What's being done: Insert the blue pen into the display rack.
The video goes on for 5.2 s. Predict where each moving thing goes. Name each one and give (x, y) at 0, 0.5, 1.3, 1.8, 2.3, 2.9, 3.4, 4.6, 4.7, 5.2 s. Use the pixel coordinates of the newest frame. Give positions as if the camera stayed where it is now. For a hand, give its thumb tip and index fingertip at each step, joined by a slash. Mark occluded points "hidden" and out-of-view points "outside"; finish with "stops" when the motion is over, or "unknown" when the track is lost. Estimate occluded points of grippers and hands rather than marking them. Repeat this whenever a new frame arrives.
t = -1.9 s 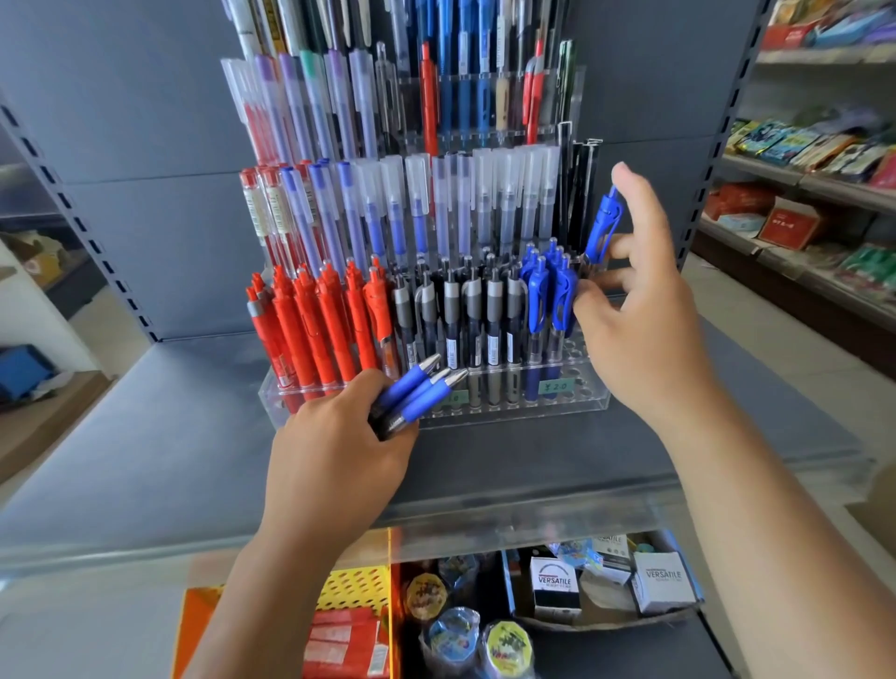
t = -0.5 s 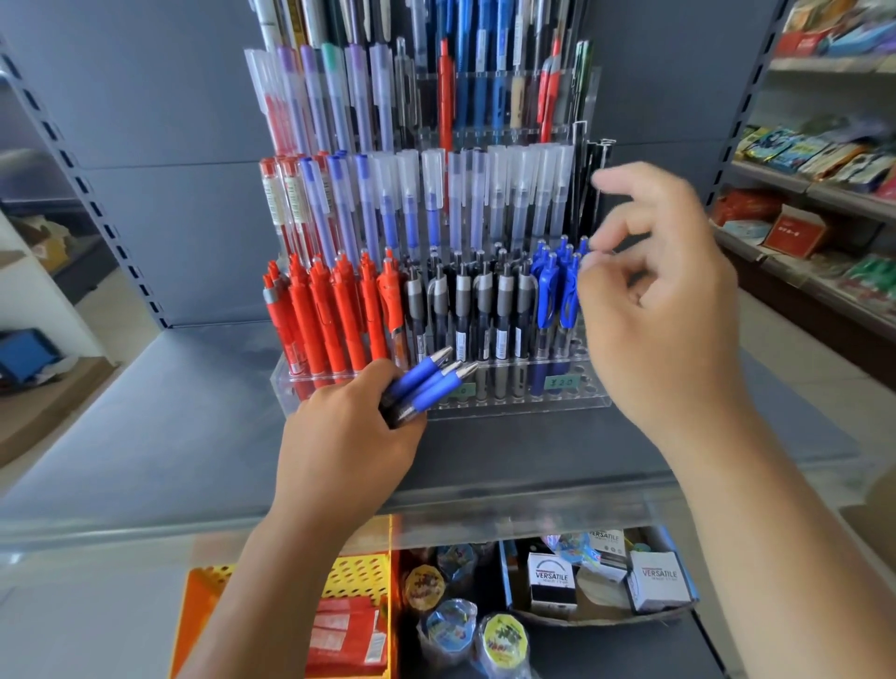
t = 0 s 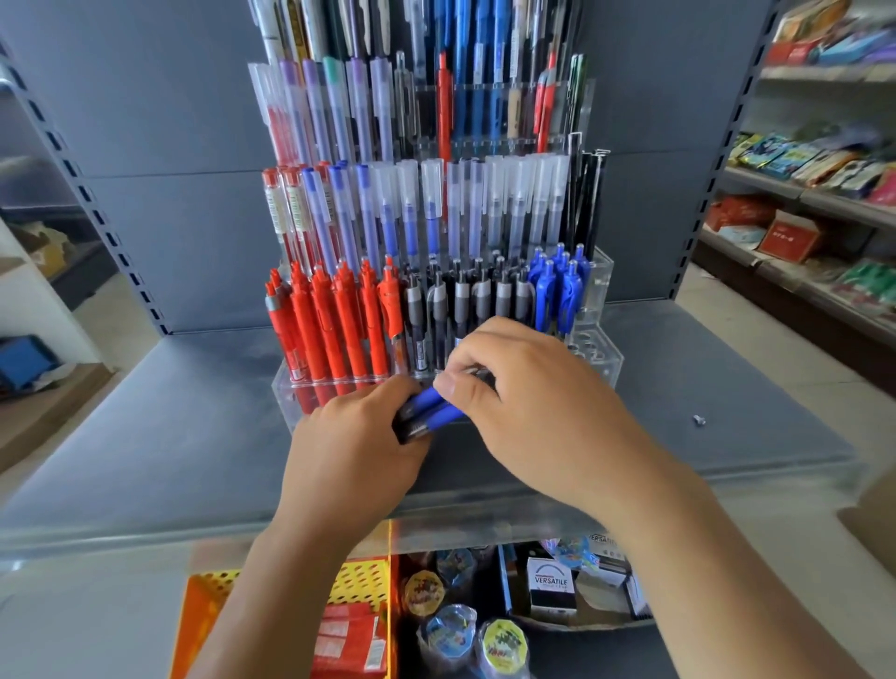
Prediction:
bunch of blue pens: (426, 412) (427, 408) (428, 403) (428, 404) (428, 405) (430, 402) (413, 418) (412, 398) stops
blue retractable pen: hidden (462, 378) (661, 224) (653, 246) (610, 270) (596, 289) (583, 306) hidden hidden hidden
blue retractable pen: hidden hidden hidden hidden hidden hidden (436, 407) (461, 365) (499, 322) (590, 238)
left hand: (428, 427)/(414, 421) (424, 420)/(425, 402) (423, 419)/(422, 396) (424, 418)/(424, 397) (425, 416)/(424, 399) (424, 417)/(421, 398) (416, 425)/(414, 420) (439, 398)/(409, 416) (439, 397)/(410, 414) (440, 399)/(414, 411)
right hand: (438, 366)/(447, 386) (466, 355)/(463, 378) (672, 248)/(669, 150) (636, 259)/(710, 131) (591, 279)/(641, 171) (595, 265)/(572, 225) (410, 416)/(401, 402) (481, 363)/(462, 371) (520, 322)/(492, 326) (604, 248)/(566, 224)

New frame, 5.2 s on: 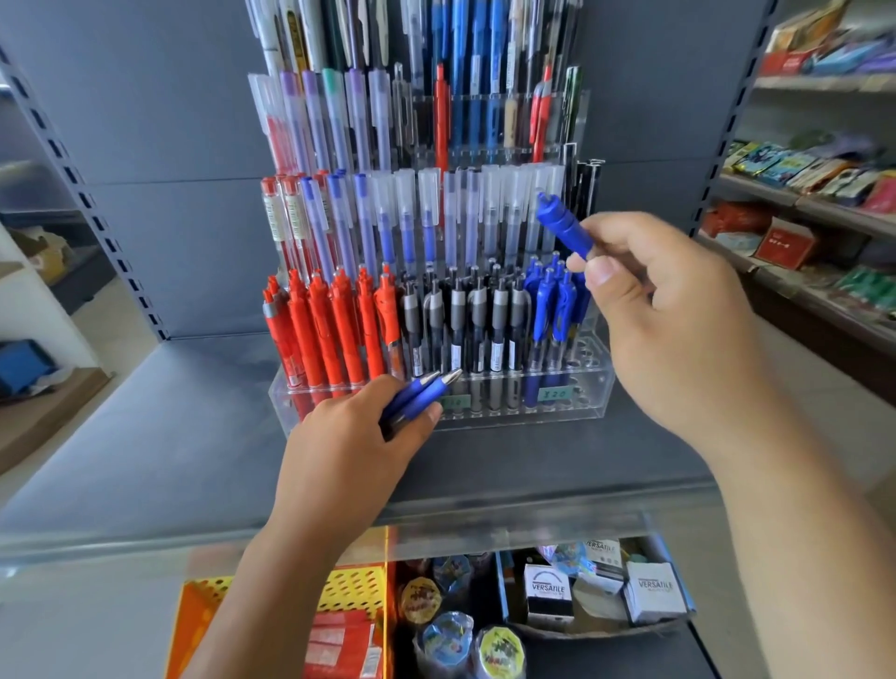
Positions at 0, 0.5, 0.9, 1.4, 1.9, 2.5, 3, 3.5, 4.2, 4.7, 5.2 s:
bunch of blue pens: (413, 400) (414, 400) (414, 400) (413, 400) (406, 405) (402, 412) (395, 413) (406, 395) stops
blue retractable pen: (584, 248) (629, 266) (597, 290) (584, 308) (581, 319) hidden hidden hidden hidden hidden hidden
blue retractable pen: hidden hidden hidden hidden hidden (420, 391) (445, 368) (596, 214) (635, 271) (595, 291) (597, 297)
left hand: (436, 406)/(410, 417) (436, 407)/(408, 421) (437, 407)/(412, 419) (437, 407)/(412, 419) (428, 415)/(414, 415) (435, 404)/(407, 429) (428, 408)/(402, 422) (431, 396)/(388, 436) (434, 399)/(394, 436) stops
right hand: (597, 257)/(560, 233) (625, 275)/(683, 137) (586, 297)/(607, 193) (582, 310)/(568, 254) (424, 383)/(404, 361) (450, 374)/(438, 365) (450, 396)/(411, 383) (624, 232)/(603, 212) (632, 286)/(691, 185) (616, 308)/(596, 238) (619, 274)/(578, 219)

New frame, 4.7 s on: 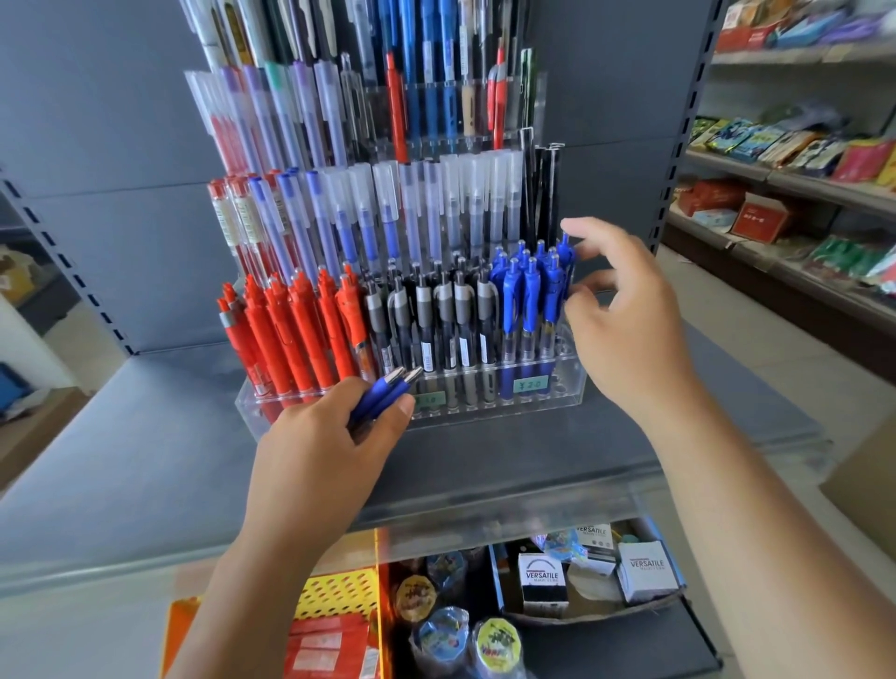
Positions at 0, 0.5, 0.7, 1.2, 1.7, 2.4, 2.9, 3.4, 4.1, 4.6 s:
bunch of blue pens: (381, 396) (381, 397) (377, 407) (368, 414) (371, 415) hidden hidden hidden hidden hidden
blue retractable pen: hidden hidden hidden (400, 379) (404, 385) (606, 175) (634, 237) (596, 267) (577, 272) (566, 283)
left hand: (406, 400)/(368, 438) (407, 398)/(369, 437) (403, 402)/(380, 433) (410, 401)/(373, 441) (403, 411)/(388, 422) (405, 398)/(383, 433) stops
right hand: (585, 293)/(559, 223) (581, 259)/(536, 205) (414, 355)/(385, 346) (434, 347)/(427, 346) (400, 392)/(396, 379) (619, 199)/(589, 153) (632, 257)/(683, 162) (592, 278)/(629, 163) (582, 285)/(579, 182) (589, 286)/(564, 213)

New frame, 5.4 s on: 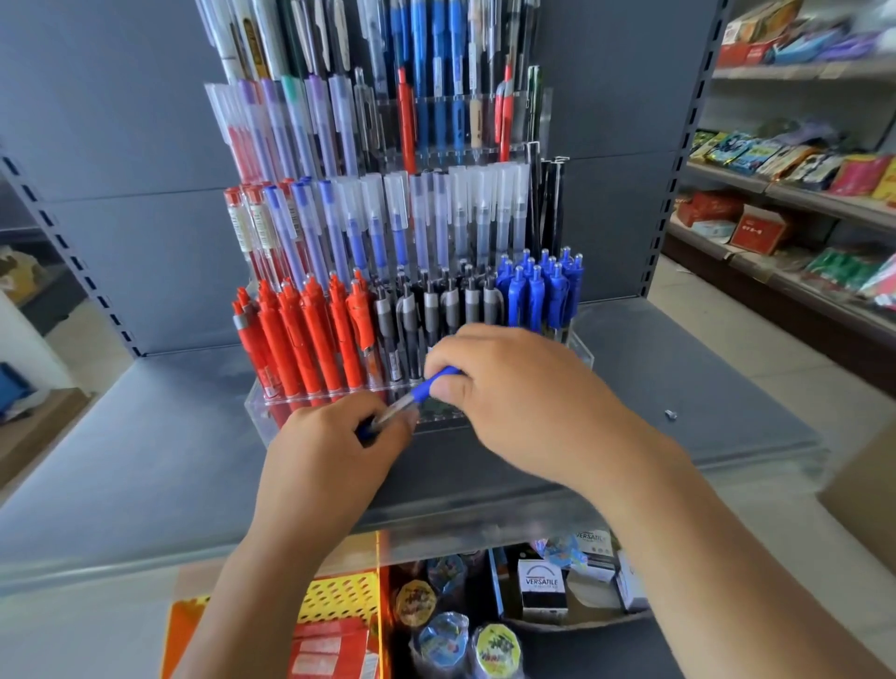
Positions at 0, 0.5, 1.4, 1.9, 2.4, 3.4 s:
blue retractable pen: (406, 400) (387, 423) (644, 228) (591, 271) (594, 283) (573, 322)
left hand: (410, 410)/(380, 450) (403, 423)/(399, 431) (395, 393)/(362, 450) stops
right hand: (428, 372)/(431, 388) (424, 407)/(401, 412) (641, 244)/(703, 100) (578, 279)/(616, 177) (584, 288)/(611, 199) (577, 309)/(574, 253)

